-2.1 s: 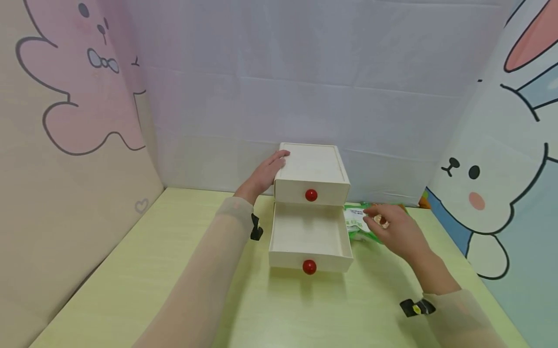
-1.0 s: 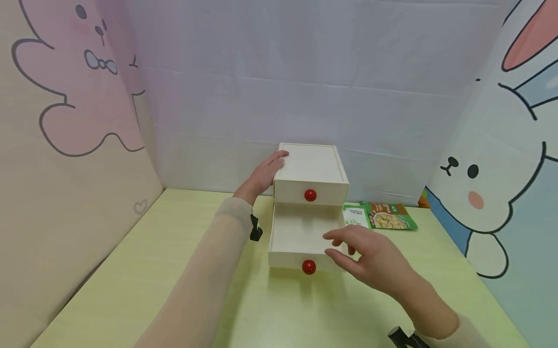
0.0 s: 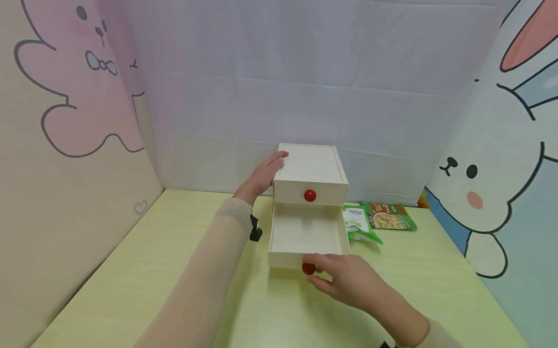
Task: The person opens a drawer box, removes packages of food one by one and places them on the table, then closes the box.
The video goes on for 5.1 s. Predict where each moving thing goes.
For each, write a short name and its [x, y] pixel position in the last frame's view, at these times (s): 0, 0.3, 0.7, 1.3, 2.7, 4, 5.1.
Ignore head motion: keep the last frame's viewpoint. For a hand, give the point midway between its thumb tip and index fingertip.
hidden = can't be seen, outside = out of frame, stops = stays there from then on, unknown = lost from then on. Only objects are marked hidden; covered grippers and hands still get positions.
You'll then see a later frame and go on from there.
white drawer with red knob: [309, 242] [309, 242] [309, 241] [308, 238] [308, 232] [307, 224] [305, 216]
right hand: [304, 273] [303, 274] [304, 272] [303, 267] [303, 254] [302, 238] [301, 224]

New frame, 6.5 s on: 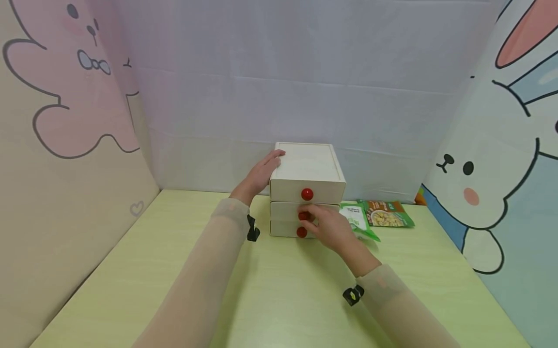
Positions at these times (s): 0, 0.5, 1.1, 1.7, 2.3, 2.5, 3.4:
right hand: [299, 219] [299, 218] [300, 219] [300, 226] [301, 235] stops

